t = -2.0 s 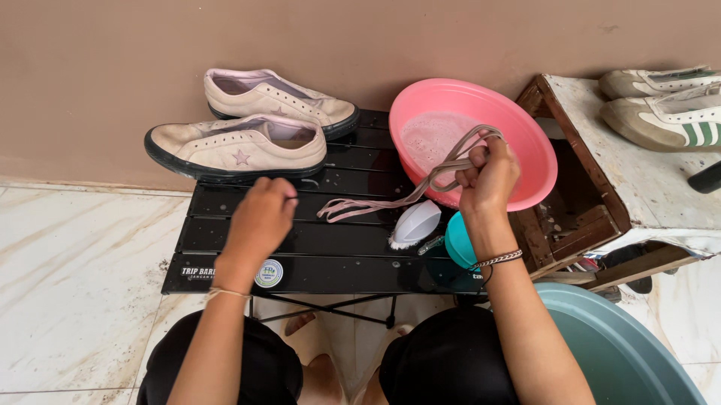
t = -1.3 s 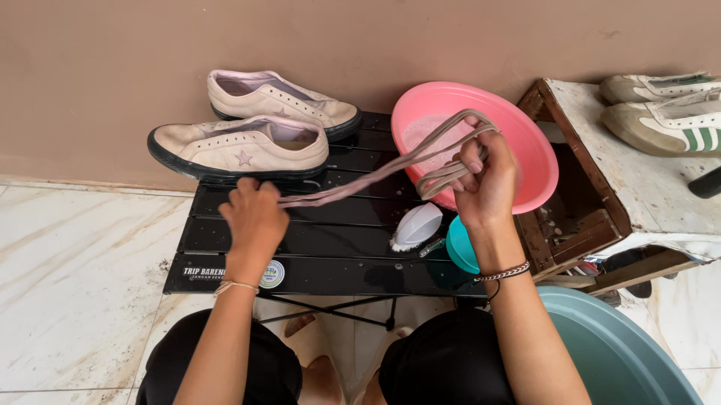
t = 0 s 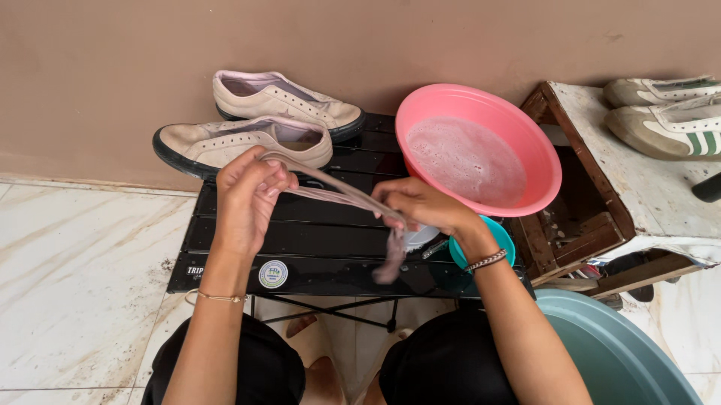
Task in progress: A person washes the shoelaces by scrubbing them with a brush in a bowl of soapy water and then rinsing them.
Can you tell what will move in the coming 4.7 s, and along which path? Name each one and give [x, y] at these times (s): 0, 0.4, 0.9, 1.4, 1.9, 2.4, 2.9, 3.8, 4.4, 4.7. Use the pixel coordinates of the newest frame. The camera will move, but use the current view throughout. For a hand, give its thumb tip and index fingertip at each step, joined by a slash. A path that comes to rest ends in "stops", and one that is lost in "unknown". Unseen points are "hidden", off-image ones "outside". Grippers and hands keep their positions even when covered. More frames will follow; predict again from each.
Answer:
bunch of pale pink shoelaces: [336, 191] [328, 217] [305, 222] [329, 214] [315, 217] [328, 219] [345, 214] [360, 219] [342, 221] [353, 222]
small teal bowl: [490, 243] [490, 243] [490, 243] [490, 243] [490, 243] [490, 243] [490, 243] [487, 247] [427, 230] [490, 263]
left hand: [275, 161]/[270, 175] [271, 187]/[271, 192] [245, 179]/[250, 187] [274, 223]/[272, 219] [260, 204]/[267, 205] [268, 242]/[266, 238] [300, 241]/[285, 238] [358, 249]/[352, 245] [326, 247]/[324, 245] [340, 255]/[317, 232]
right hand: [384, 206]/[368, 215] [384, 194]/[369, 190] [354, 246]/[349, 212] [389, 194]/[386, 181] [361, 223]/[349, 204] [393, 199]/[382, 180] [426, 199]/[423, 188] [509, 254]/[495, 235] [458, 234]/[445, 212] [517, 264]/[501, 253]

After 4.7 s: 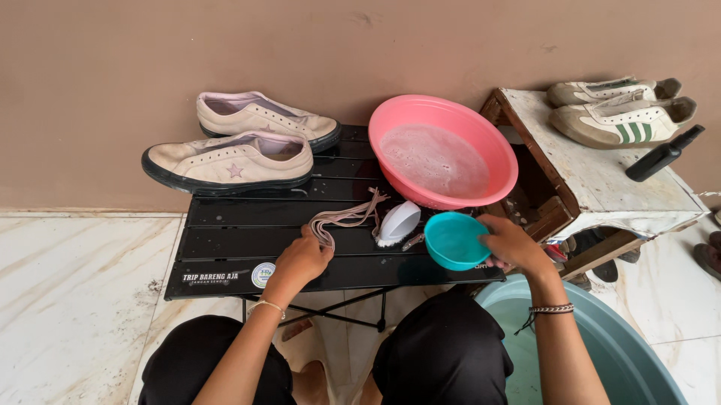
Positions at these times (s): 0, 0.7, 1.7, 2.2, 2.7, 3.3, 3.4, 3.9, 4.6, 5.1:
bunch of pale pink shoelaces: [338, 219] [333, 215] [334, 228] [349, 209] [326, 235] [330, 233] [354, 197] [329, 234] [341, 208] [349, 199]
white scrub brush: [398, 223] [398, 223] [389, 181] [416, 147] [333, 206] [336, 202] [327, 227] [335, 201] [327, 238] [314, 232]
left hand: [328, 249]/[306, 232] [317, 235]/[312, 238] [295, 245]/[290, 254] [326, 234]/[319, 227] [302, 256]/[300, 258] [312, 255]/[308, 254] [310, 254]/[310, 254] [313, 257]/[309, 253] [310, 260]/[298, 252] [314, 259]/[296, 252]
right hand: [482, 242]/[470, 236] [370, 214]/[364, 200] [395, 176]/[386, 171] [408, 156]/[419, 150] [326, 213]/[337, 203] [326, 216]/[338, 207] [318, 223]/[332, 215] [327, 218]/[334, 208] [317, 245]/[324, 234] [311, 231]/[321, 219]

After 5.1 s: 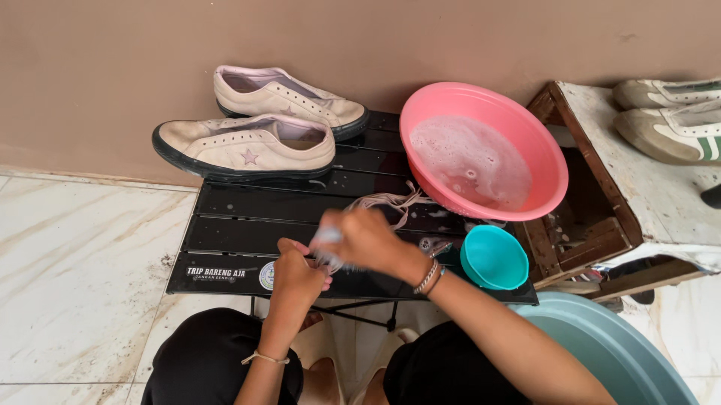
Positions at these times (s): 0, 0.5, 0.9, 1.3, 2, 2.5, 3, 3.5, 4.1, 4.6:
bunch of pale pink shoelaces: [372, 204] [342, 246] [364, 205] [368, 203] [337, 241] [347, 228] [368, 206] [343, 246] [382, 209] [346, 234]
white scrub brush: [329, 247] [350, 214] [343, 253] [349, 250] [347, 212] [389, 224] [411, 242] [354, 223] [341, 246] [367, 209]
left hand: [327, 268]/[308, 257] [325, 270]/[309, 261] [318, 263]/[317, 258] [317, 259]/[313, 259] [313, 257]/[313, 262] [331, 267]/[324, 253] [340, 205]/[343, 213] [321, 258]/[322, 263] stops
right hand: [326, 238]/[338, 224] [339, 222]/[348, 211] [332, 239]/[341, 227] [336, 245]/[342, 234] [338, 223]/[346, 213] [372, 207]/[384, 201] [384, 222]/[390, 222] [348, 230]/[352, 217] [336, 245]/[344, 237] [352, 221]/[366, 209]

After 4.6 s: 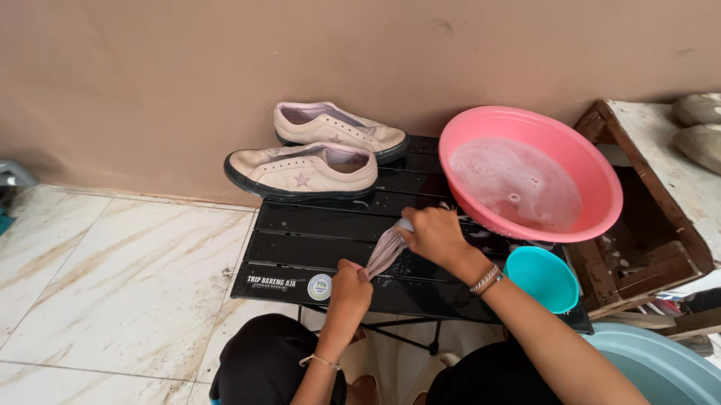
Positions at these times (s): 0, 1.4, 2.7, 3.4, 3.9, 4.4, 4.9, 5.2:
bunch of pale pink shoelaces: [386, 250] [387, 254] [384, 263] [386, 247] [402, 242] [400, 246] [417, 229] [412, 230]
white scrub brush: [406, 226] [401, 222] [394, 243] [447, 198] [492, 177] [418, 221] [391, 262] [402, 274]
left hand: [360, 273]/[359, 273] [364, 280]/[363, 282] [364, 286]/[361, 286] [346, 269]/[336, 254] [391, 266]/[384, 256] [388, 268]/[376, 260] [379, 282]/[370, 273] [377, 279]/[369, 277]
right hand: [392, 237]/[405, 226] [389, 232]/[402, 223] [379, 245]/[391, 237] [441, 185]/[451, 184] [476, 182]/[485, 174] [411, 231]/[415, 220] [387, 260]/[398, 258] [391, 261]/[389, 257]

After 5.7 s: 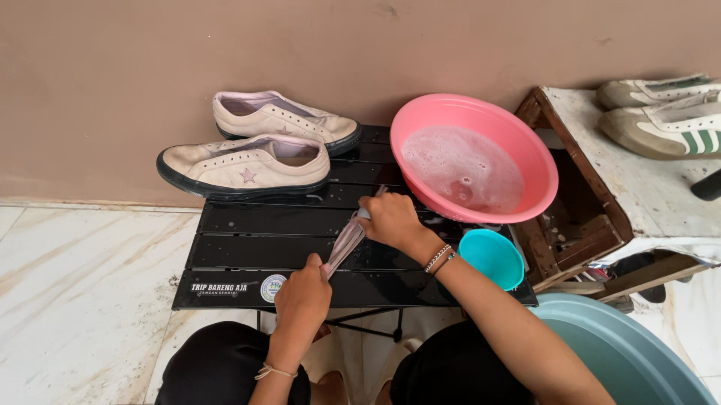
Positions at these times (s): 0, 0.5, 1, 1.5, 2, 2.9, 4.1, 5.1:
bunch of pale pink shoelaces: [347, 241] [360, 217] [340, 245] [334, 255] [341, 239] [333, 239] [327, 232] [278, 269]
white scrub brush: [364, 214] [341, 263] [350, 221] [351, 243] [354, 208] [351, 247] [447, 150] [342, 239]
left hand: [322, 265]/[319, 275] [325, 270]/[318, 272] [327, 273]/[319, 273] [330, 272]/[316, 275] [328, 273]/[316, 270] [334, 281]/[339, 279] [332, 257]/[301, 221] [346, 266]/[331, 257]
right hand: [351, 225]/[362, 216] [330, 261]/[339, 253] [340, 234]/[348, 223] [334, 241]/[341, 232] [340, 221]/[355, 213] [335, 246]/[336, 241] [434, 153]/[448, 147] [338, 233]/[345, 228]

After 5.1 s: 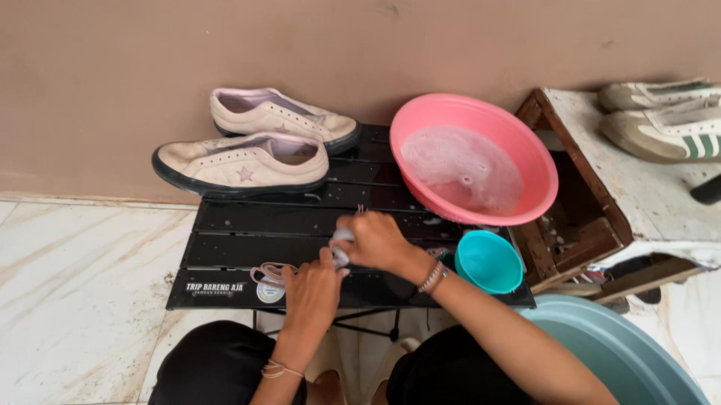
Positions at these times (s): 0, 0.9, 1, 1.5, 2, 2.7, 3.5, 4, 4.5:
bunch of pale pink shoelaces: [276, 273] [346, 248] [329, 266] [337, 251] [335, 246] [279, 285] [277, 283] [323, 250] [334, 224]
white scrub brush: [341, 244] [366, 208] [347, 250] [366, 228] [390, 204] [347, 235] [348, 221] [368, 212] [390, 202]
left hand: [344, 272]/[329, 262] [316, 275]/[321, 276] [320, 274]/[321, 274] [314, 273]/[316, 272] [326, 263]/[321, 258] [308, 257]/[308, 254] [310, 259]/[311, 263] [321, 263]/[317, 251] [319, 246]/[322, 241]
right hand: [337, 238]/[345, 233] [354, 220]/[367, 210] [338, 239]/[351, 230] [351, 223]/[361, 214] [378, 197]/[387, 192] [342, 239]/[348, 231] [343, 234]/[349, 225] [361, 239]/[354, 194] [391, 229]/[394, 221]

